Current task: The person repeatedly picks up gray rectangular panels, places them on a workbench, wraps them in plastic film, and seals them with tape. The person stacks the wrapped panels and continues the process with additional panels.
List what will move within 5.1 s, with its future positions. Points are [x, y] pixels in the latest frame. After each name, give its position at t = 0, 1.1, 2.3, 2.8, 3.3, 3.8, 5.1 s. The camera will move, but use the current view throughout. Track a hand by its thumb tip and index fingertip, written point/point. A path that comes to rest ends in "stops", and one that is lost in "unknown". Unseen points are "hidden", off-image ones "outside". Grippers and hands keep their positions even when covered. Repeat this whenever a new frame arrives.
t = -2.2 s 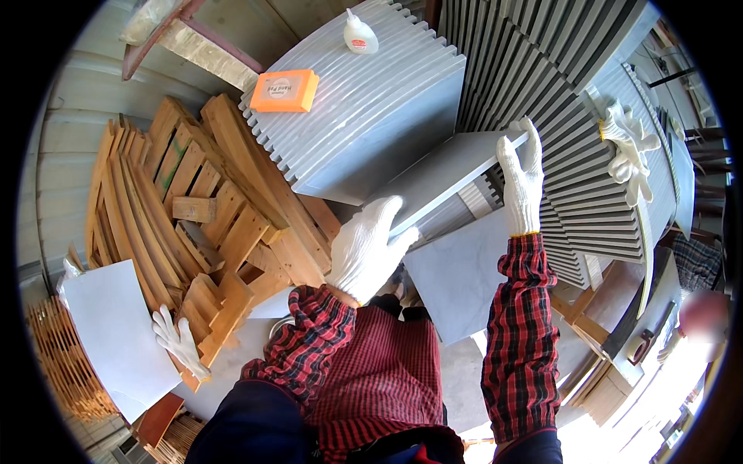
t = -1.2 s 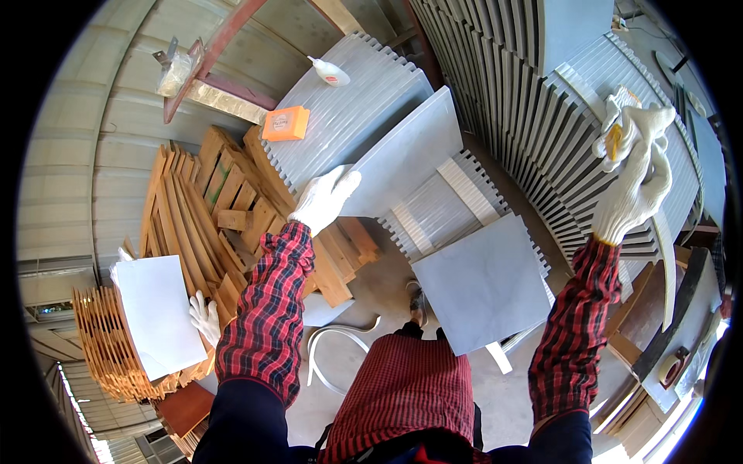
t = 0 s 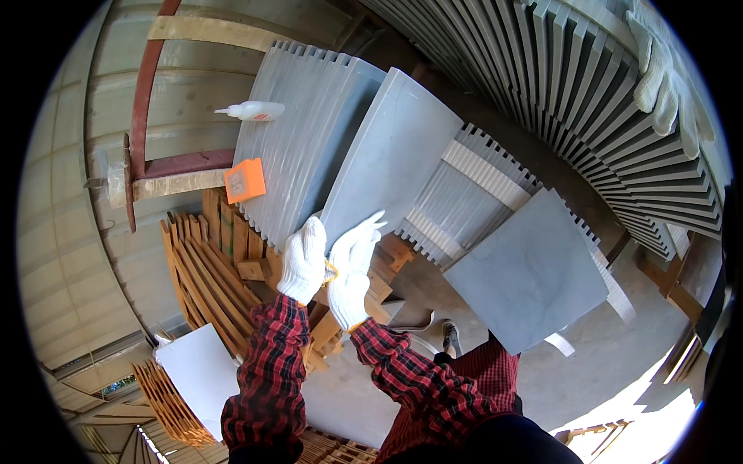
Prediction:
gray square panel: [389, 157] [388, 153] [390, 162] [404, 207] [481, 298] [526, 296] [537, 273]
spare white glove with yellow cuff: [346, 253] [357, 234] [352, 252] [370, 297] [510, 375] [539, 366] [568, 343]
left hand: [314, 225]/[321, 240] [309, 221]/[319, 239] [339, 221]/[333, 221] [346, 278]/[345, 261] [403, 343]/[411, 328] [464, 293]/[462, 287] [509, 242]/[477, 218]
right hand: [345, 243]/[373, 221] [365, 204]/[380, 185] [365, 233]/[354, 234] [383, 268]/[362, 279] [511, 355]/[502, 343] [554, 356]/[542, 355] [587, 345]/[580, 333]

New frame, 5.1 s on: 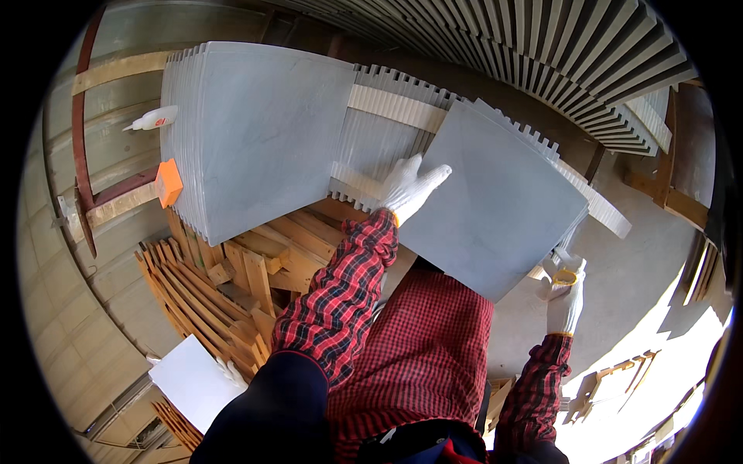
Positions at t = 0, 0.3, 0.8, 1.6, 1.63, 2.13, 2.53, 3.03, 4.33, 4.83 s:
gray square panel: [493, 200] [492, 198] [452, 184] [433, 189] stops
gray square panel: hidden hidden hidden [512, 203] [512, 203] [512, 203] [512, 203] [517, 211] [562, 229] [624, 343]
small stack of gray panels: [499, 191] [497, 192] [459, 187] [500, 207] stops
spare white glove with yellow cuff: [560, 275] [553, 249] [512, 222] [513, 259] [519, 266] [602, 315] [575, 233] [547, 201] [598, 232] [673, 327]
left hand: [448, 171]/[412, 158] [453, 171]/[418, 165] [393, 158]/[362, 155] [440, 259]/[435, 257] [445, 277]/[439, 278] [459, 251]/[459, 245] [476, 259]/[468, 254] [489, 268]/[482, 262] [533, 280]/[528, 277] [578, 371]/[584, 355]
right hand: [582, 273]/[571, 262] [574, 238]/[562, 232] [534, 222]/[528, 217] [538, 265]/[527, 252] [540, 273]/[531, 260] [620, 304]/[608, 299] [574, 220]/[580, 202] [545, 175]/[551, 153] [598, 207]/[599, 194] [668, 327]/[674, 319]

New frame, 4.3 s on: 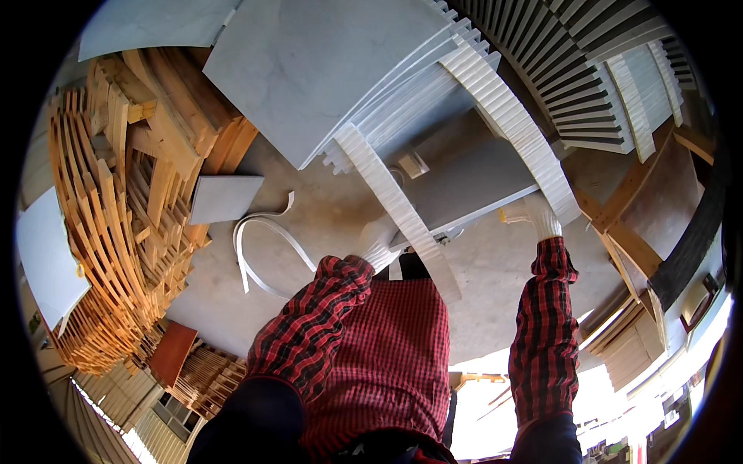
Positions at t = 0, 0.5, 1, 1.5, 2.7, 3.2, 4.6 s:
gray square panel: [470, 186] [509, 357] [429, 234] [310, 98] [310, 103] [322, 95] [331, 93]
spare white glove with yellow cuff: [515, 212] [580, 362] [563, 258] [394, 42] [380, 90] [321, 210] [271, 157]
left hand: [411, 229]/[406, 225] [436, 367]/[450, 349] [322, 249]/[326, 222] [238, 121]/[261, 128] [266, 193]/[311, 187] [253, 210]/[298, 188] [268, 213]/[309, 200]
right hand: [525, 183]/[533, 172] [573, 363]/[585, 356] [584, 206]/[605, 167] [369, 1]/outside [376, 63]/[388, 23] [306, 182]/[286, 151] [256, 167]/[228, 146]

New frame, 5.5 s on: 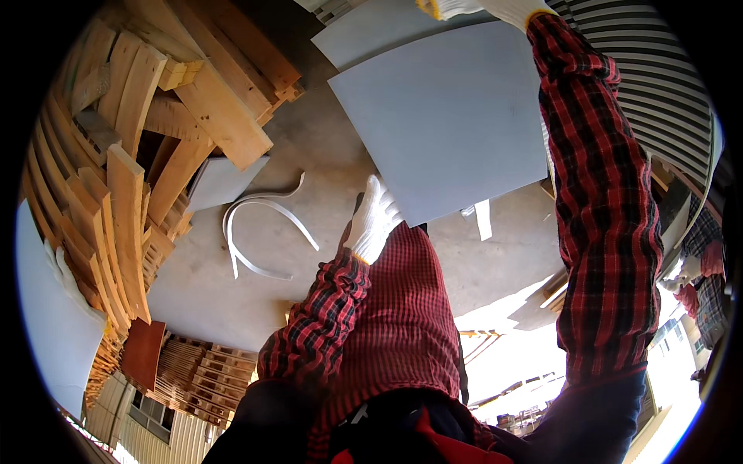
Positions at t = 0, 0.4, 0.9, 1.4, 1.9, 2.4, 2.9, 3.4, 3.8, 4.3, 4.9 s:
gray square panel: [447, 122] [439, 116] [448, 128] [495, 331] [530, 398] [568, 370] [605, 374] [616, 357] [633, 343] [634, 327] [638, 323]
spare white glove with yellow cuff: [447, 8] outside stops
left hand: [370, 177]/[399, 178] [388, 170]/[403, 175] [369, 177]/[373, 178] [396, 327]/[391, 321] [511, 402]/[494, 381] [574, 366]/[562, 350] [625, 371]/[618, 356] [621, 346]/[622, 334] [629, 328]/[633, 319] [629, 312]/[631, 304] [634, 309]/[636, 300]
right hand: outside [546, 133]/[548, 126] [550, 151]/[537, 169] [510, 378]/[496, 375] [559, 404]/[557, 392] [576, 389]/[569, 374] [580, 399]/[581, 393] [609, 384]/[607, 377] [636, 361]/[635, 356] [644, 342]/[639, 339] [643, 339]/[639, 334]

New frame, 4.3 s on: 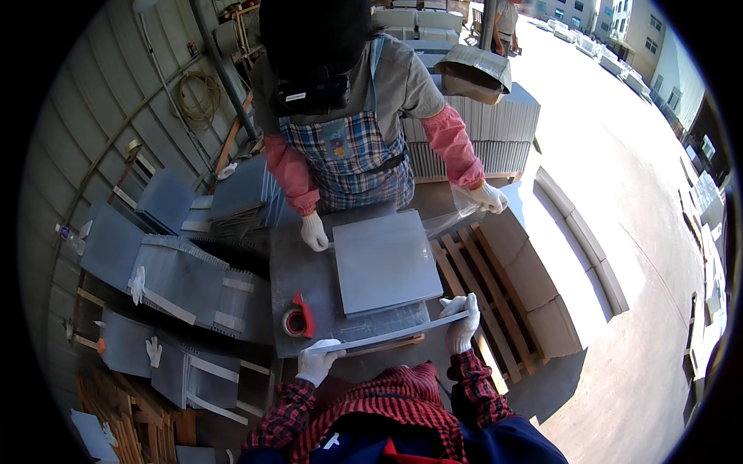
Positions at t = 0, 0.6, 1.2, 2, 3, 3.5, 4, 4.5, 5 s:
gray square panel: [389, 339] [385, 330] [380, 333] [391, 362] [389, 366] [390, 368] [399, 371] [399, 376] [400, 384]
left hand: [342, 352]/[338, 346] [338, 344]/[334, 336] [335, 345]/[331, 338] [350, 359]/[348, 351] [346, 359]/[352, 355] [343, 363]/[347, 357] [341, 353]/[344, 354] [347, 358]/[351, 357] [354, 369]/[350, 351]
right hand: [475, 294]/[452, 313] [468, 295]/[446, 311] [461, 309]/[443, 314] [452, 351]/[452, 339] [464, 349]/[446, 351] [468, 350]/[447, 351] [470, 378]/[436, 359] [399, 390]/[395, 384] [419, 419]/[418, 406]

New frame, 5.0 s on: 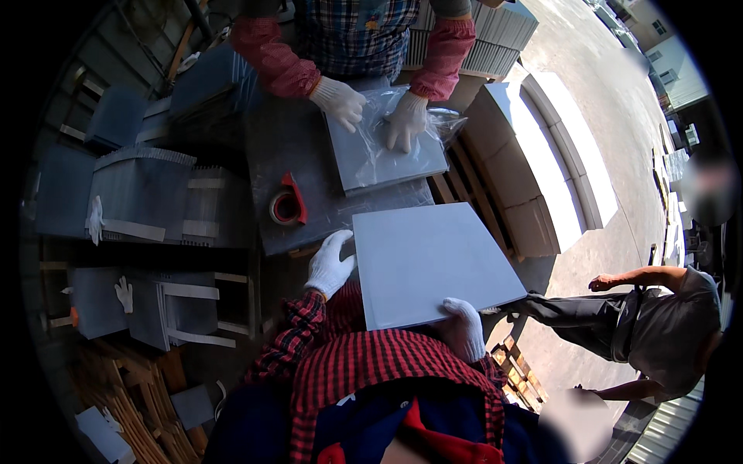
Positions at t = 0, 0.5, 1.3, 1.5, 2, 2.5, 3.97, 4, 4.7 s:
gray square panel: [430, 262] [432, 261] [437, 191] [419, 173] [393, 119] [381, 123] [373, 134] stops
tape roll in red dispenser: [287, 204] [287, 204] [287, 204] [287, 204] [287, 204] [287, 204] [287, 204] [287, 204] [257, 174]
left hand: [355, 254]/[348, 233] [367, 188]/[372, 173] [362, 203]/[362, 185] [369, 201]/[364, 188] [362, 205]/[359, 198] [360, 211]/[360, 203] [343, 184]/[319, 180] [336, 190]/[313, 186] [272, 187]/[260, 185]
right hand: [442, 309]/[435, 294] [447, 302]/[442, 298] [465, 234]/[459, 231] [453, 208]/[442, 201] [421, 145]/[415, 148] [403, 174]/[395, 183] [437, 147]/[438, 154] stops

